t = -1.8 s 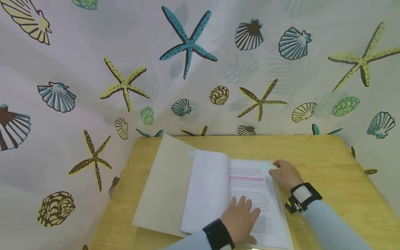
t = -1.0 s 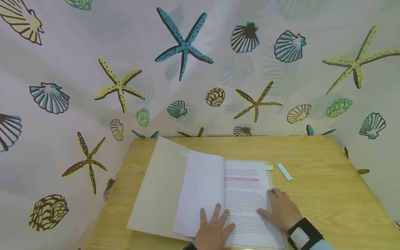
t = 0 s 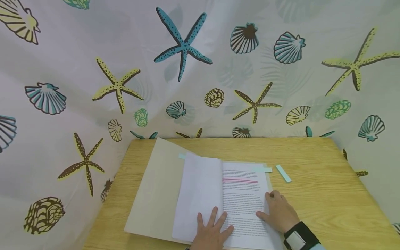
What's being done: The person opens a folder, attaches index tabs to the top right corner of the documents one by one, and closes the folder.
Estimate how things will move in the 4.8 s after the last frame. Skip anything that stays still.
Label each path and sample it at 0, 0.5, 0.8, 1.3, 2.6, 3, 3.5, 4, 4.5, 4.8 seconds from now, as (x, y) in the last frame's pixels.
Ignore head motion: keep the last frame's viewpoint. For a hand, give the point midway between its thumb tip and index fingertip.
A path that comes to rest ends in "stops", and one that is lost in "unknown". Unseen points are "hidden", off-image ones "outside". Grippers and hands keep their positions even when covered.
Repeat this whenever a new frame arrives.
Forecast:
document page with pink highlight: (248, 201) (246, 200) (247, 199) (246, 199) (231, 198) (214, 192) (204, 194) (203, 196) (203, 192) (203, 192)
left hand: (233, 234) (233, 234) (234, 234) (234, 234) (223, 198) (208, 192) (196, 197) (196, 196) (202, 200) (201, 201)
right hand: (260, 200) (262, 196) (266, 193) (267, 198) (240, 193) (227, 197) (220, 202) (219, 205) unknown

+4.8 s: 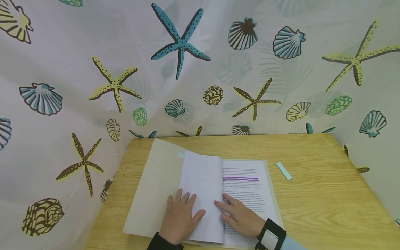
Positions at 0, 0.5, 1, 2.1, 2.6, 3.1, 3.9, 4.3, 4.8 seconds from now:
light blue index tab pad: (284, 171) (284, 171) (284, 171) (284, 171) (284, 168) (284, 167) (277, 171) (253, 183) (242, 199)
left hand: (201, 200) (201, 200) (203, 198) (236, 205) (260, 221) (257, 227) (252, 207) (236, 185) (235, 191)
right hand: (218, 205) (218, 203) (219, 201) (284, 170) (284, 170) (285, 172) (277, 175) (256, 186) (245, 199)

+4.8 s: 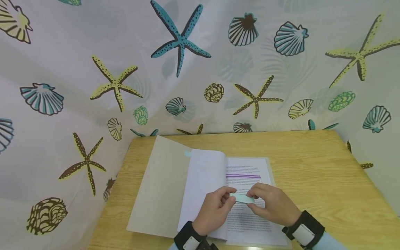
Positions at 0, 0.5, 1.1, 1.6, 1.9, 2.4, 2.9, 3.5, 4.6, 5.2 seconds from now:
right hand: (246, 198) (248, 187) (249, 189) (249, 189) (247, 189) (246, 190) (246, 189) (248, 190) (246, 193) (246, 195)

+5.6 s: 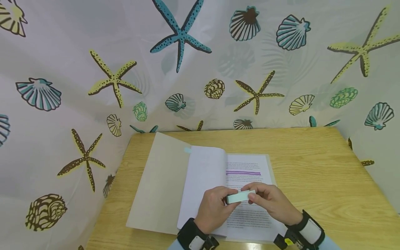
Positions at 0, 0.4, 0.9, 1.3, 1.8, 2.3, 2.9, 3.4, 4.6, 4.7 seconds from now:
light blue index tab pad: (240, 197) (238, 192) (239, 198) (238, 197) (243, 197) (275, 172) (285, 170) (284, 170) (290, 169) (290, 169)
left hand: (239, 193) (235, 191) (242, 193) (241, 190) (233, 188) (229, 186) (228, 187) (229, 189) (242, 190) (242, 190)
right hand: (249, 194) (252, 187) (243, 187) (243, 186) (246, 190) (273, 170) (286, 170) (282, 169) (245, 185) (245, 185)

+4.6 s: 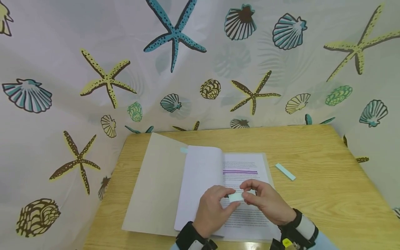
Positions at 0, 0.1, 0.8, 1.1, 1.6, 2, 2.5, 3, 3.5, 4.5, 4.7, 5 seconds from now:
light blue index tab: (239, 196) (240, 196) (262, 164) (263, 158) (260, 157) (258, 155) (256, 156) (255, 159) stops
left hand: (237, 193) (238, 193) (249, 180) (250, 176) stops
right hand: (240, 188) (240, 188) (258, 161) (259, 156) (256, 154) (255, 153) (254, 154) stops

